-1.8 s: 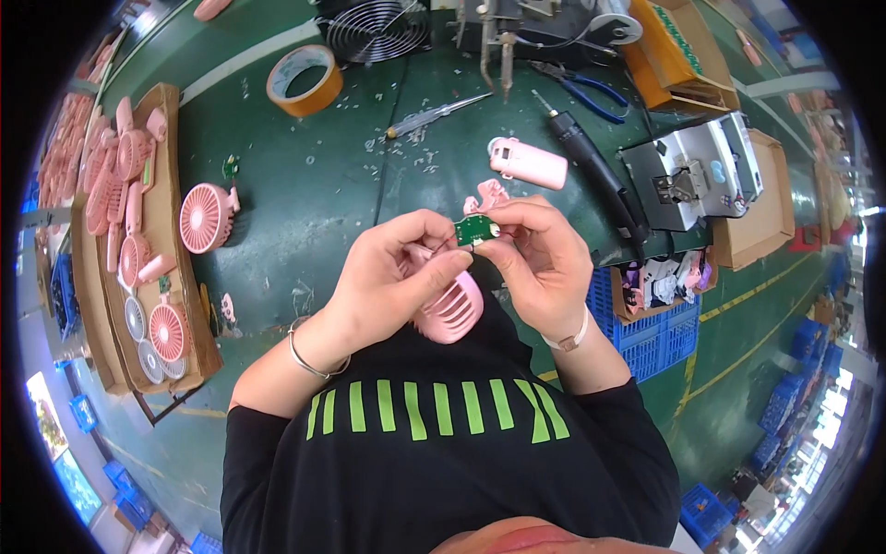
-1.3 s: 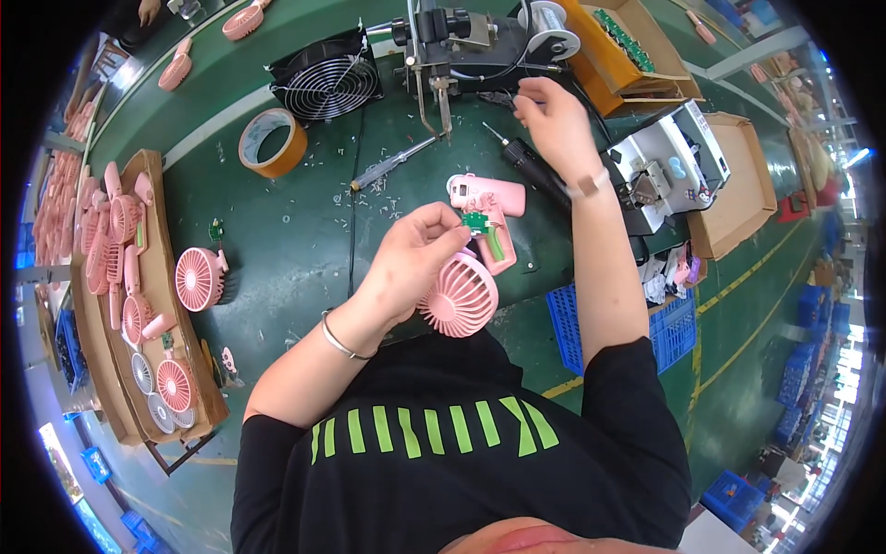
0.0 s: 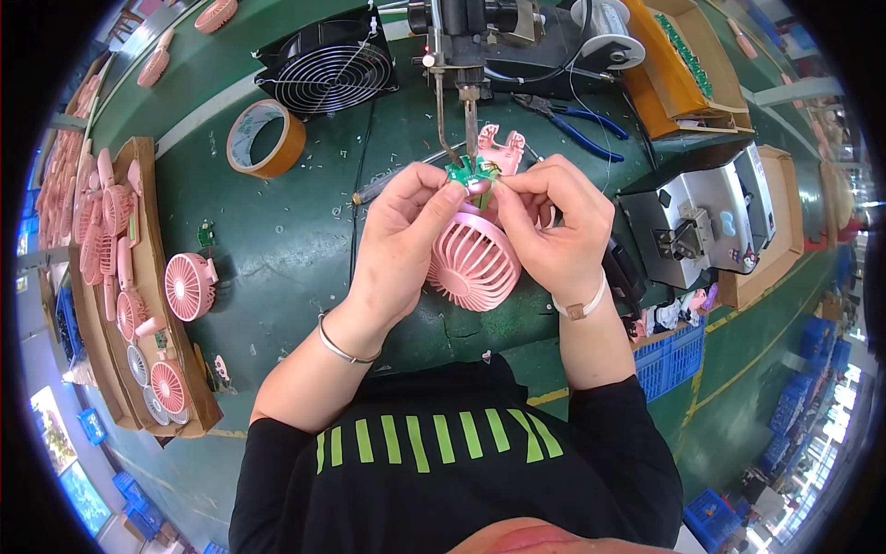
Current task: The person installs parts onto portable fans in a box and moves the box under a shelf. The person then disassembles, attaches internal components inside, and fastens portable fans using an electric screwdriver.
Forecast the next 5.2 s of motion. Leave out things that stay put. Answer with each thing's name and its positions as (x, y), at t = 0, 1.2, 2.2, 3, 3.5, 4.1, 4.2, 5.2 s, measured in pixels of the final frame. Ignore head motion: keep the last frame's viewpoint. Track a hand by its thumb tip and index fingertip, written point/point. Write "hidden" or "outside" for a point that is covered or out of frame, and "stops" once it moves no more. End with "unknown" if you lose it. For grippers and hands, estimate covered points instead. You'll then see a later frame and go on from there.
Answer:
pink portable fan with wired circuit board: (476, 249) (473, 248) (462, 296) (420, 342) (287, 321) (392, 256) (453, 252) (337, 279)
left hand: (454, 188)/(461, 192) (455, 186)/(459, 191) (463, 224)/(468, 236) (429, 373)/(422, 304) (291, 358)/(280, 351) (342, 316)/(404, 320) (347, 323)/(407, 329) (339, 323)/(368, 306)
right hand: (505, 189)/(515, 189) (508, 184)/(518, 184) (494, 229)/(496, 200) (453, 298)/(450, 271) (315, 324)/(316, 309) (393, 345)/(417, 222) (417, 328)/(442, 220) (368, 299)/(351, 271)

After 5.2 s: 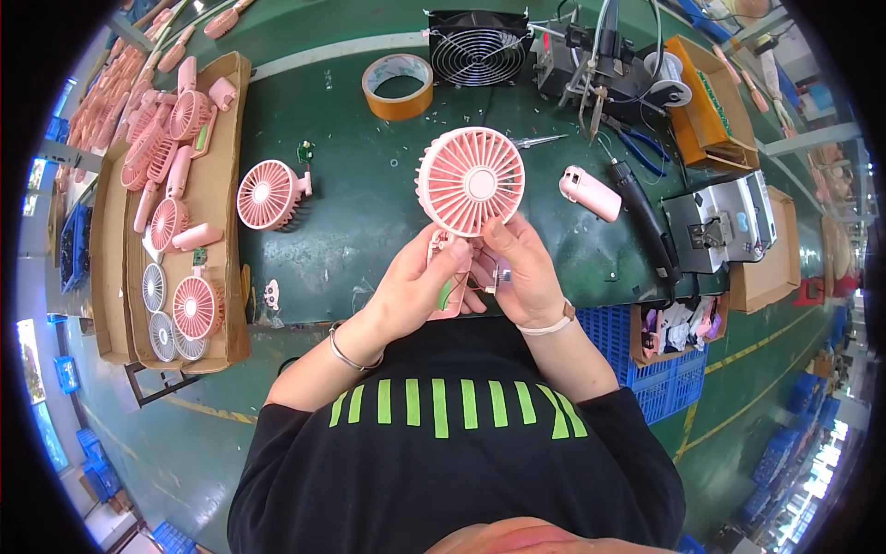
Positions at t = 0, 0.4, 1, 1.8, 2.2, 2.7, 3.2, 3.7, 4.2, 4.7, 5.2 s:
pink portable fan with wired circuit board: (465, 205) (442, 196) (436, 207) (439, 221) (426, 225) (424, 216) (416, 205) (410, 188) (382, 189) (390, 194) (429, 200)
pink handle cover: (591, 193) (591, 193) (591, 193) (591, 193) (591, 193) (591, 193) (591, 193) (584, 197) (466, 230) (429, 241) (454, 263)
left hand: (460, 243)/(478, 241) (432, 214)/(470, 230) (432, 224)/(468, 218) (432, 231)/(469, 236) (416, 232)/(453, 233) (413, 232)/(451, 230) (435, 234)/(458, 211) (420, 217)/(448, 200) (396, 209)/(422, 187) (424, 221)/(423, 194) (461, 244)/(468, 201)
right hand: (498, 223)/(476, 203) (492, 251)/(494, 214) (473, 261)/(459, 235) (481, 252)/(465, 236) (459, 276)/(441, 254) (459, 282)/(443, 253) (452, 260)/(462, 222) (597, 225)/(599, 194) (477, 265)/(490, 225) (443, 283)/(441, 236) (687, 264)/(639, 242)

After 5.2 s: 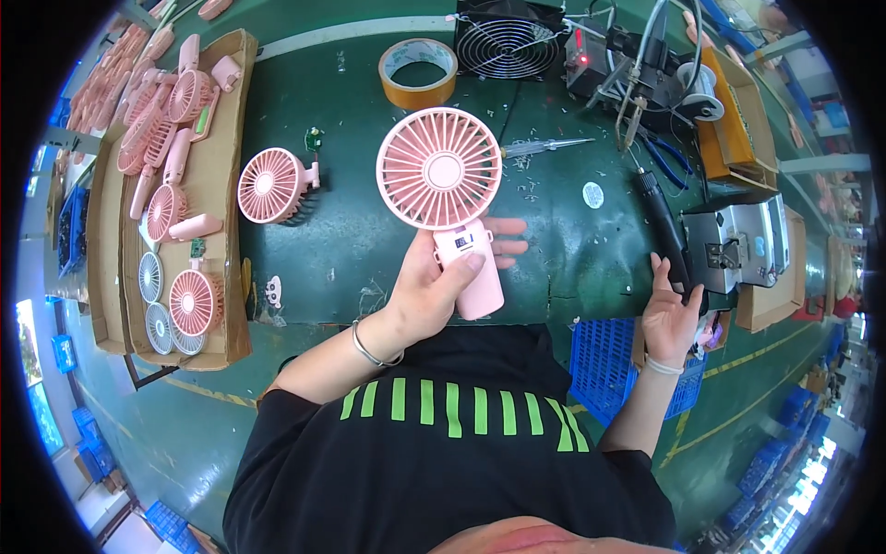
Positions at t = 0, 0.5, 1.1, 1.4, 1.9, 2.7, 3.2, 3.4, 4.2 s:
pink portable fan with wired circuit board: (448, 201) (431, 197) (445, 204) (433, 206) (438, 200) (454, 206) (456, 212) (445, 211) (416, 230)
pink handle cover: (472, 271) (434, 268) hidden hidden hidden hidden hidden hidden hidden
black electric screwdriver: (663, 229) (692, 255) (668, 251) (757, 269) (808, 275) (608, 324) (591, 334) (630, 362) (627, 410)
left hand: (482, 252)/(489, 204) (472, 259)/(482, 201) (477, 243)/(489, 227) (465, 245)/(474, 233) (472, 248)/(475, 235) (489, 253)/(494, 241) (490, 262)/(499, 252) (479, 259)/(485, 244) (487, 270)/(497, 251)
right hand: (700, 279)/(655, 252) (750, 320)/(734, 285) (757, 286)/(641, 197) (793, 296)/(737, 218) (837, 295)/(808, 243) (671, 390)/(648, 315) (614, 381)/(592, 336) (579, 372)/(574, 335) (580, 442)/(593, 433)

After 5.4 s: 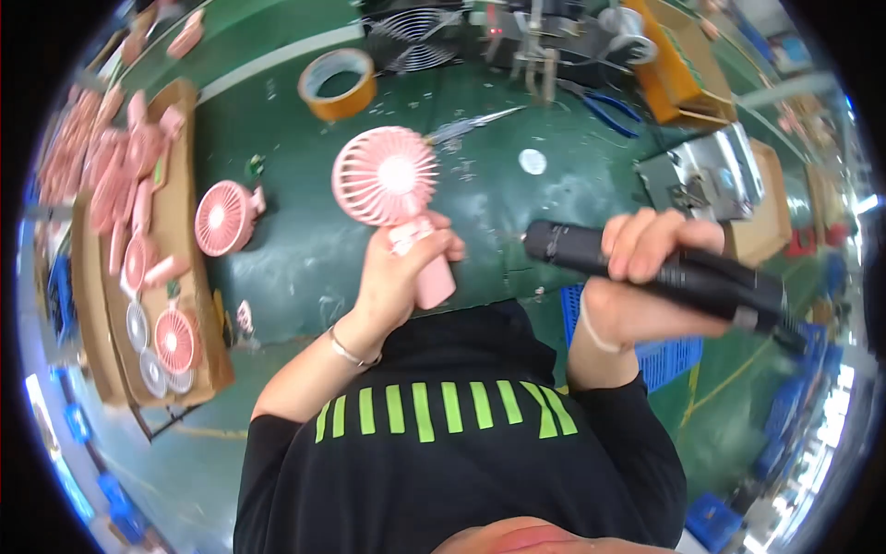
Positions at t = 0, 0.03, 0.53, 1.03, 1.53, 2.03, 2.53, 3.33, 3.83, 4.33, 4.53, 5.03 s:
pink portable fan with wired circuit board: (395, 205) (389, 205) (365, 210) (307, 227) (308, 227) (346, 216) (356, 212) (344, 215) (339, 216) (341, 215) (346, 215) (349, 215)
black electric screwdriver: (662, 271) (643, 282) (533, 327) (565, 325) (553, 325) (540, 335) (516, 330) (476, 313) (500, 298) (495, 298) (499, 293) (495, 286)
left hand: (444, 236)/(444, 224) (447, 236)/(446, 224) (449, 234)/(450, 227) (429, 241)/(423, 217) (412, 230)/(410, 219) (445, 243)/(442, 224) (451, 242)/(447, 229) (441, 242)/(450, 228) (445, 244)/(452, 232) (445, 237)/(451, 231) (450, 245)/(453, 230) (453, 250)/(454, 232)
right hand: (747, 350)/(699, 238) (743, 351)/(690, 244) (556, 368)/(569, 297) (625, 358)/(622, 296) (614, 362)/(601, 302) (589, 379)/(601, 321) (539, 377)/(561, 317) (471, 345)/(494, 288) (626, 386)/(516, 272) (601, 343)/(516, 258) (624, 376)/(508, 260) (594, 360)/(508, 261)

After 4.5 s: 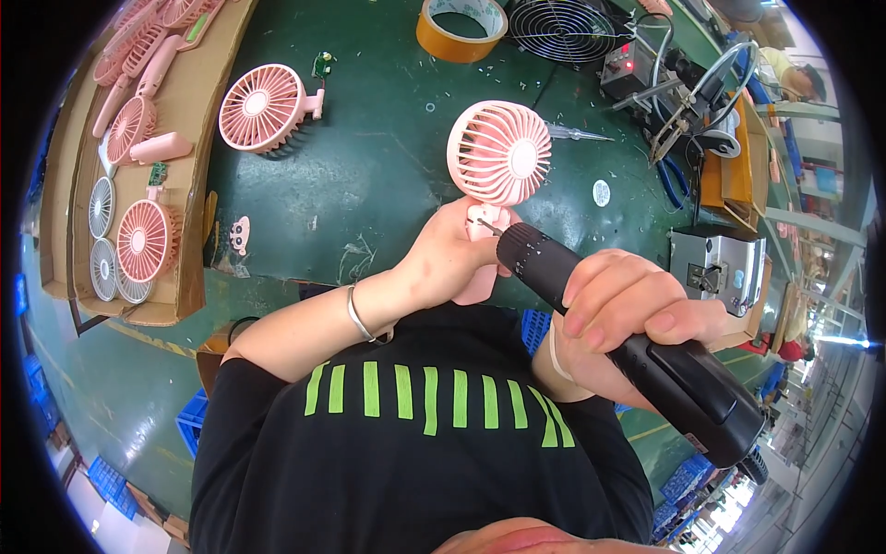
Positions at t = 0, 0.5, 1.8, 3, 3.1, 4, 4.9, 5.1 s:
black electric screwdriver: (634, 341) (635, 334) (632, 315) (590, 335) (589, 335) (617, 328) (596, 339) (603, 337)
pink portable fan: (186, 10) (186, 10) outside (184, 6) (185, 6) (492, 178) (493, 159) (491, 165)
left hand: (517, 243)/(521, 228) (515, 248)/(519, 230) (191, 1)/(172, 19) (208, 4)/outside (205, 10)/outside (429, 225)/(415, 173) (463, 222)/(456, 153) (466, 226)/(459, 161)
right hand: (701, 432)/(668, 323) (692, 417)/(660, 321) (599, 310)/(617, 269) (547, 303)/(574, 288) (540, 300)/(569, 288) (607, 366)/(589, 275) (546, 293)/(575, 280) (551, 296)/(582, 279)

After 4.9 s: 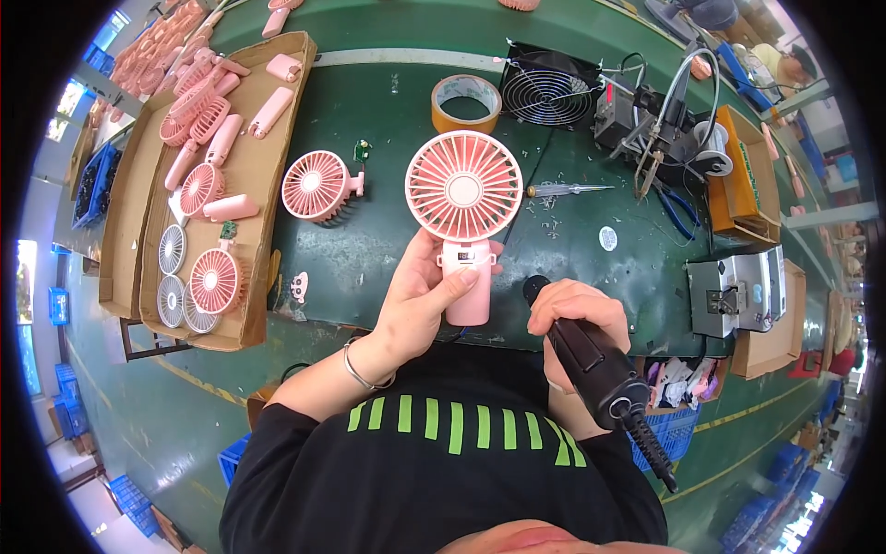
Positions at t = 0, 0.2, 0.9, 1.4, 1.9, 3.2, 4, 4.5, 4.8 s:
black electric screwdriver: (590, 357) (595, 355) (597, 355) (596, 358) (577, 355) (582, 353) (641, 358) (614, 336) (614, 334)
pink portable fan: (464, 215) (466, 218) (468, 228) (453, 237) (452, 240) (463, 226) (491, 239) (498, 241) (500, 241)
left hand: (474, 271)/(467, 217) (478, 275)/(471, 224) (473, 295)/(486, 237) (482, 316)/(484, 251) (452, 315)/(478, 276) (474, 279)/(484, 261) (514, 288)/(523, 261) (520, 282)/(528, 274) (514, 271)/(528, 275)
right hand: (544, 323)/(563, 307) (548, 325)/(568, 304) (547, 320)/(567, 303) (547, 333)/(566, 309) (611, 411)/(543, 300) (553, 351)/(562, 280) (713, 424)/(694, 326) (677, 383)/(635, 306) (689, 389)/(635, 304)

